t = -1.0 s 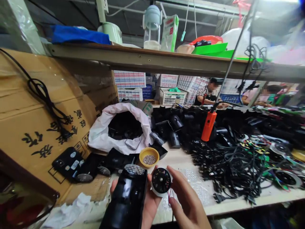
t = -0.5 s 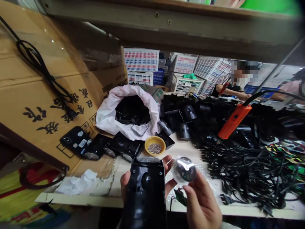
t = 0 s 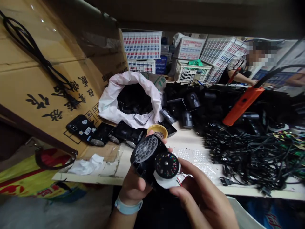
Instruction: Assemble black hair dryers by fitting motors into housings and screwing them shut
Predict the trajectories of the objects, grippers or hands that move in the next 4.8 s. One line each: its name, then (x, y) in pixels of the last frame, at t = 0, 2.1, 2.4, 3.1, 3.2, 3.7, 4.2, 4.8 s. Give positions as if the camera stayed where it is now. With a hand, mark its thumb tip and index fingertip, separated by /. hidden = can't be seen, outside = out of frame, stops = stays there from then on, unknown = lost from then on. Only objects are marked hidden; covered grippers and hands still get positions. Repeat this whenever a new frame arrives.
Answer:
black hair dryer housing with grille: (149, 159) (144, 161) (146, 163) (152, 170) (153, 170) (152, 171) (140, 163) (147, 160)
fan motor with wired circuit board: (166, 169) (146, 164) (143, 163) (150, 172) (154, 172) (152, 174) (140, 164) (149, 162)
left hand: (138, 183)/(150, 136) (137, 158)/(132, 140) unknown
right hand: (172, 190)/(176, 162) (165, 193)/(165, 179) (169, 185)/(155, 194) (178, 201)/(167, 198) (176, 199)/(162, 191) (169, 197)/(151, 185) (173, 190)/(172, 186) (171, 190)/(163, 190)

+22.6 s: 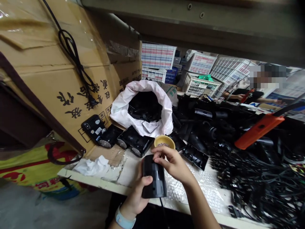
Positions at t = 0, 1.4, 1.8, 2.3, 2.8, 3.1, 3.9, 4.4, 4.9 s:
black hair dryer housing with grille: (154, 177) (150, 180) (149, 179) (148, 182) (148, 180) (149, 176) (151, 173) stops
black slotted housing cover half: (155, 177) (151, 180) (150, 179) (148, 182) (149, 180) (150, 176) (152, 173) stops
left hand: (149, 175)/(148, 157) (143, 179)/(154, 169) (141, 178)/(153, 177) (140, 181)/(155, 174) (140, 179)/(153, 167) (142, 175)/(151, 169) (144, 172)/(153, 168) (143, 171)/(154, 166) (143, 170)/(155, 164)
right hand: (155, 158)/(151, 154) (163, 147)/(161, 147) (161, 164)/(163, 166) (162, 163)/(160, 159) (161, 147)/(162, 149) (165, 146)/(164, 148) (165, 177)/(165, 182) (159, 181)/(165, 181) (164, 148)/(166, 154)

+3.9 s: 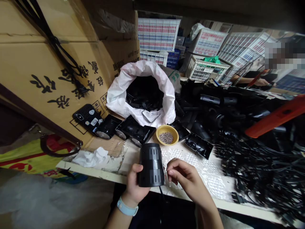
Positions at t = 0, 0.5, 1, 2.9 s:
right hand: (167, 169)/(167, 174) (161, 174)/(167, 173) (166, 139)/(168, 144) (256, 116)/(259, 120)

